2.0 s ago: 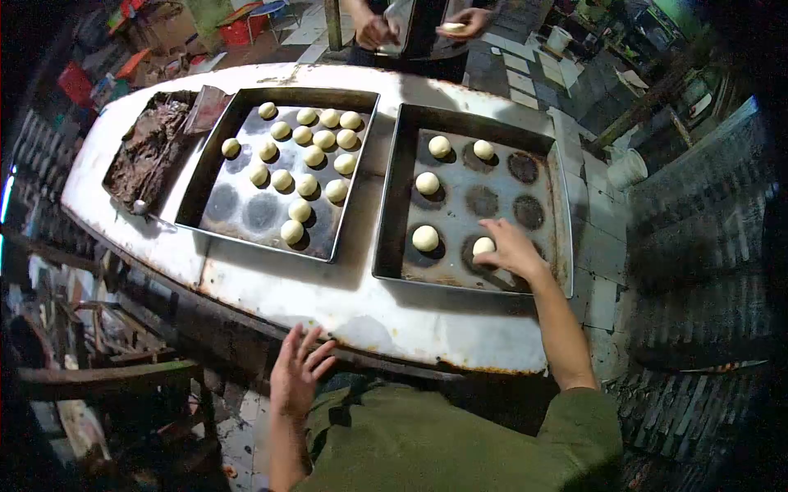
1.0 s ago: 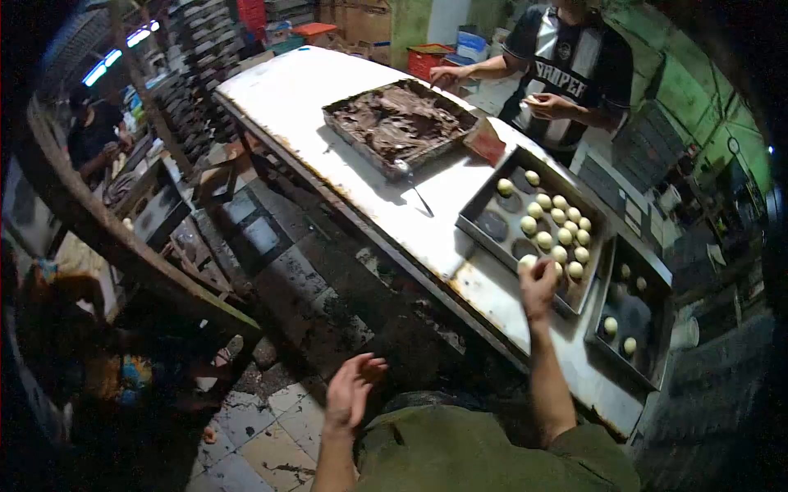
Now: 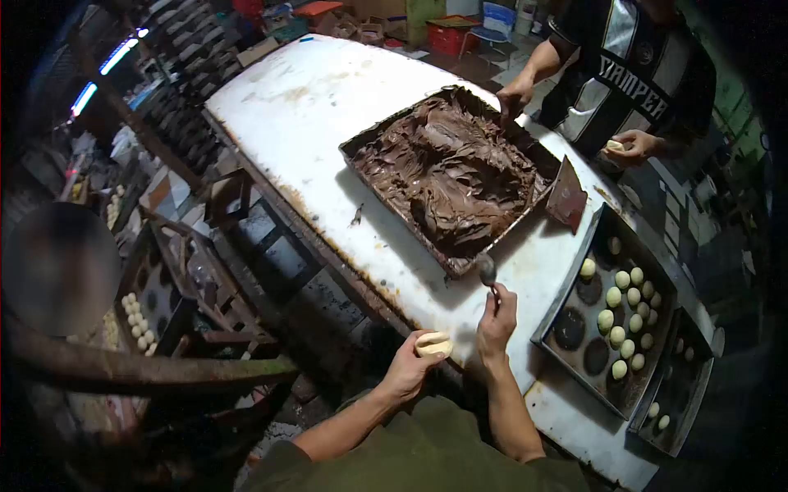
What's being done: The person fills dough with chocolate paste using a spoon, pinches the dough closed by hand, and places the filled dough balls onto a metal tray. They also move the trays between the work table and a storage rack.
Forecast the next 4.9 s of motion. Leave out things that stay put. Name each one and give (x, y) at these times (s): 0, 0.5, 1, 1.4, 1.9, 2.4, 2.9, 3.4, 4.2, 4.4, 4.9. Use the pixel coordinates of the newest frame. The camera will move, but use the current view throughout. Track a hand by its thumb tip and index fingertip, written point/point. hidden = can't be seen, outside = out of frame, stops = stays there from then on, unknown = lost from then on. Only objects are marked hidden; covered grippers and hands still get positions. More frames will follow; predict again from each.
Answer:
metal spoon: (490, 277) (489, 242) (488, 210) (450, 251) (480, 275) stops
pale dough ball: (432, 344) (402, 234) (379, 220) (413, 221) (378, 327) (368, 423) (452, 478) outside (665, 450) (674, 449) (678, 450)
left hand: (444, 352)/(442, 332) (393, 241)/(412, 225) (368, 209)/(387, 210) (390, 211)/(419, 205) (361, 337)/(358, 277) (357, 411)/(370, 394) (458, 484)/(471, 466) outside/(618, 488) (670, 441)/(672, 441) (678, 445)/(685, 439) (681, 446)/(681, 441)
right hand: (492, 292)/(494, 283) (460, 170)/(456, 161) (486, 204)/(487, 201) (451, 257)/(449, 242) (486, 290)/(492, 280) (378, 439)/(363, 423) outside/(466, 484) outside (662, 453)/(668, 451) (674, 444)/(678, 445) (687, 447)/(689, 446)

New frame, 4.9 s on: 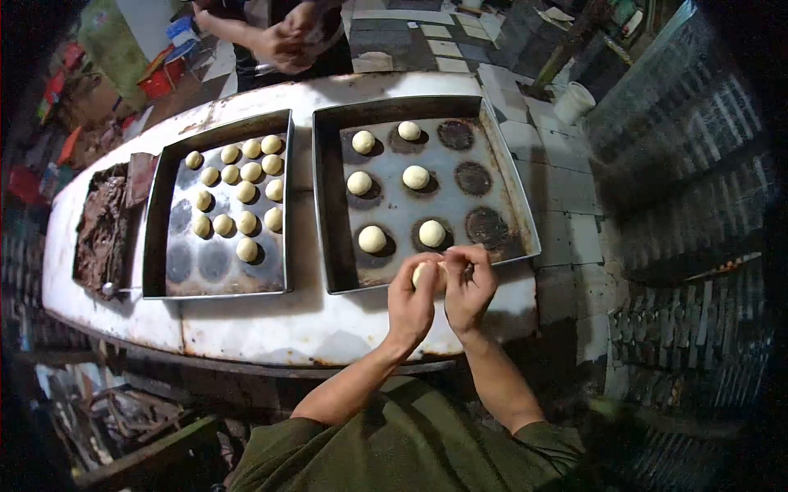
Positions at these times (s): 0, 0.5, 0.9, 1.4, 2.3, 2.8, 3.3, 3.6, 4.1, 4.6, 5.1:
metal spoon: (119, 290) (119, 290) (119, 290) (119, 290) (119, 287) (109, 270) (100, 253) (102, 271) (109, 302) (112, 293) (118, 294)
pale dough ball: (425, 274) (482, 226) stops
pale dough ball: (248, 250) (248, 250) (248, 250) (252, 237) (122, 349) (88, 315) (84, 300) (81, 296) (74, 318) (94, 376) (134, 421)
left hand: (431, 261)/(435, 250) (408, 301)/(409, 277) (258, 421)/(261, 403) (221, 482)/(221, 473) (113, 355)/(115, 340) (80, 316)/(84, 305) (78, 301)/(83, 295) (75, 303)/(82, 291) (68, 338)/(69, 315) (89, 383)/(87, 367) (135, 412)/(132, 401)
right hand: (441, 256)/(452, 249) (482, 239)/(476, 212) (461, 222)/(465, 204) (229, 224)/(237, 213) (117, 296)/(114, 286) (88, 244)/(84, 243) (87, 257)/(90, 253) (77, 264)/(77, 258) (99, 306)/(90, 303) (107, 317)/(100, 309) (137, 434)/(124, 426)

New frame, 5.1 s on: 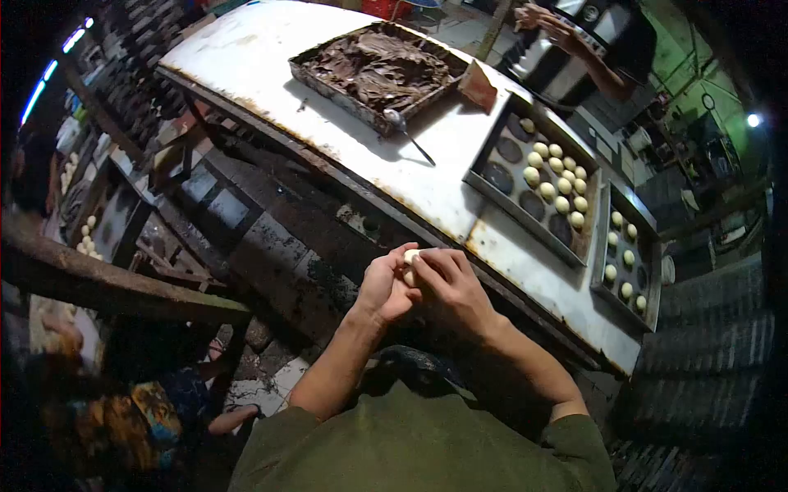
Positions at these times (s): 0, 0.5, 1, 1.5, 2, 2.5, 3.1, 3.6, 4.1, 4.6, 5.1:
pale dough ball: (411, 264) (579, 332) (621, 336) (622, 286) (637, 289) (663, 316) (643, 273) stops
left hand: (407, 254)/(417, 240) (585, 325)/(583, 314) (630, 337)/(629, 319) (628, 285)/(633, 272) (645, 284)/(651, 276) (665, 316)/(667, 310) (658, 286)/(642, 277) (625, 307)/(615, 292) (595, 401)/(591, 412) (500, 461)/(498, 463) (484, 478)/(481, 473)
right hand: (419, 285)/(419, 260) (586, 351)/(595, 337) (617, 354)/(623, 346) (622, 290)/(625, 284) (632, 295)/(636, 295) (667, 310)/(667, 310) (642, 274)/(647, 266) (668, 301)/(669, 297) outside unknown

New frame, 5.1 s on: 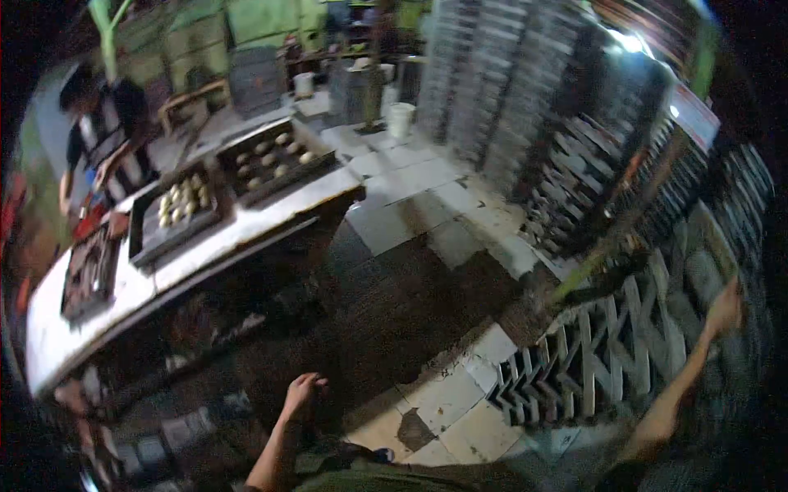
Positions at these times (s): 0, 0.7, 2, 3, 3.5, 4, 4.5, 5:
metal spoon: (105, 285) (105, 285) (105, 285) (105, 285) (105, 285) (102, 284) (98, 275) (94, 267)
square metal baking tray: (712, 268) (324, 154) (271, 149) stops
pale dough ball: (191, 207) (191, 207) (191, 207) (191, 207) (161, 228) (109, 297) (105, 285) (77, 307)
left hand: (313, 371)/(318, 371) (254, 206)/(246, 181) (239, 175)/(227, 183) (224, 192)/(218, 193) (135, 319)/(141, 319) (95, 296)/(102, 287) (98, 284)/(98, 278) (68, 307)/(72, 301)
right hand: (729, 278)/(734, 273) (355, 219)/(364, 194) (321, 128)/(334, 137) (241, 123)/(239, 128) (156, 227)/(159, 220) (96, 270)/(98, 263) (83, 270)/(78, 267) (86, 260)/(85, 262)

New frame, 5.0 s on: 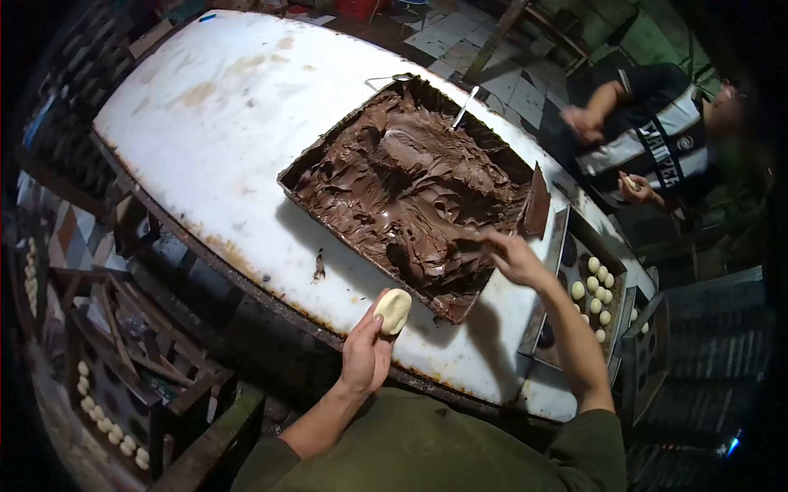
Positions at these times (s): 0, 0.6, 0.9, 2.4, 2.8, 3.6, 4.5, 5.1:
metal spoon: (468, 242) (476, 302) (474, 314) (474, 314) (474, 314) (474, 314) (474, 314) (480, 308)
pale dough ball: (393, 311) (437, 332) (464, 392) (601, 398) (619, 390) (650, 372) hidden hidden
pale dough ball: (582, 322) (582, 322) (582, 322) (582, 322) (583, 318) (579, 427) (523, 448) (460, 372)
left hand: (381, 315)/(392, 290) (448, 358)/(418, 307) (468, 399)/(464, 378) (609, 411)/(617, 406) (592, 331)/(597, 320) (593, 422)/(589, 418) (508, 450)/(534, 437) (463, 400)/(462, 357)
right hand: (489, 249)/(478, 238) (490, 326)/(491, 308) (491, 406)/(487, 398) (612, 398)/(610, 396) (603, 401)/(603, 402) (657, 374)/(659, 369) (609, 392)/(599, 395) (471, 259)/(460, 246)

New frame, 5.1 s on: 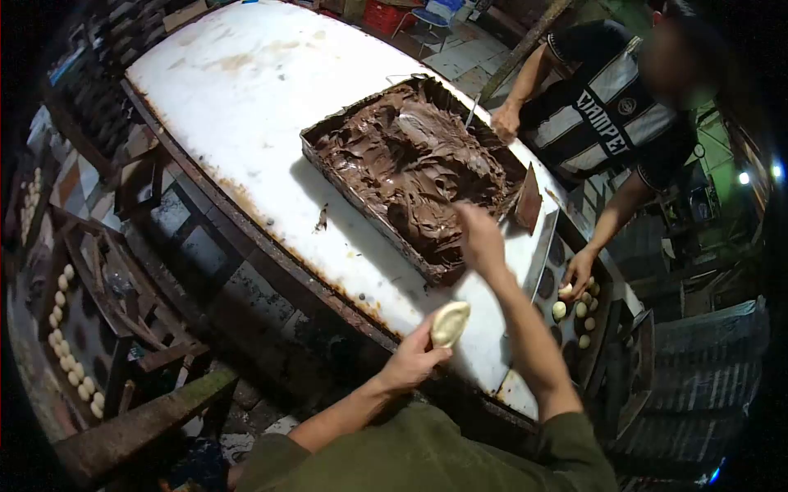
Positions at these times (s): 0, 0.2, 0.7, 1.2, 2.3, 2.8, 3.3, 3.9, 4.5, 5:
metal spoon: (473, 274) (475, 269) (481, 253) (468, 273) (471, 290) stops
pale dough ball: (449, 323) (374, 315) (394, 286) (455, 369) (544, 459) (592, 426) (585, 424) (578, 421) (624, 422) (644, 425)
pale dough ball: (559, 310) (559, 310) (559, 310) (559, 310) (559, 310) (559, 310) (559, 310) (560, 305) (575, 402) (533, 427)
left hand: (452, 348)/(453, 305) (372, 330)/(380, 300) (373, 285)/(396, 269) (428, 379)/(427, 334) (532, 445)/(531, 427) (581, 419)/(586, 411) (598, 383)/(603, 375) (562, 319)/(568, 307) (589, 395)/(582, 390) (542, 430)/(539, 416)
right hand: (466, 216)/(457, 203) (464, 172)/(455, 160) (498, 269)/(487, 252) (475, 301)/(475, 281) (528, 458)/(541, 449) (587, 422)/(589, 419) (576, 408)/(573, 408) (577, 413)/(579, 414) (617, 426)/(619, 416) (631, 413)/(634, 406)

